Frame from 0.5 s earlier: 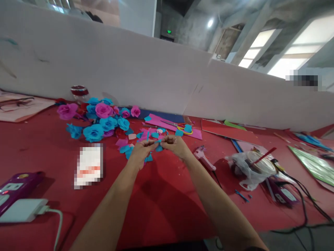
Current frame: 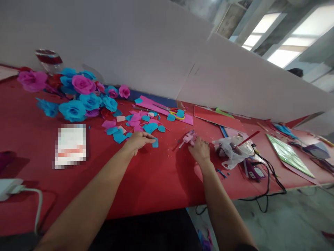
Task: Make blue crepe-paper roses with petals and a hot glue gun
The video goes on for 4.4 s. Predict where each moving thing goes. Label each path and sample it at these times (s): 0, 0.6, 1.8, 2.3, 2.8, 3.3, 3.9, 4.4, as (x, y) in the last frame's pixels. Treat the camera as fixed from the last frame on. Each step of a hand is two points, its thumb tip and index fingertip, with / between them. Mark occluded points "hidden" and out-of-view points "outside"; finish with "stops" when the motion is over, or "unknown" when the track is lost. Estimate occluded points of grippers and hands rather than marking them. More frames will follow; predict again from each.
pink hot glue gun: (189, 139) (174, 152) (171, 151) (173, 150) (175, 149) (184, 142) (193, 134) (193, 134)
blue crepe-paper petal: (155, 143) (154, 146) (153, 145) (153, 145) (153, 146) (153, 146) (151, 138) (158, 132)
left hand: (156, 140)/(154, 139) (152, 144)/(152, 143) (152, 144)/(152, 144) (152, 143)/(152, 144) (151, 144)/(151, 143) (152, 144)/(151, 144) (151, 136)/(150, 136) (153, 130)/(151, 130)
right hand: (192, 146)/(196, 138) (173, 157)/(172, 161) (170, 155)/(170, 161) (172, 155)/(173, 161) (175, 154)/(176, 162) unknown

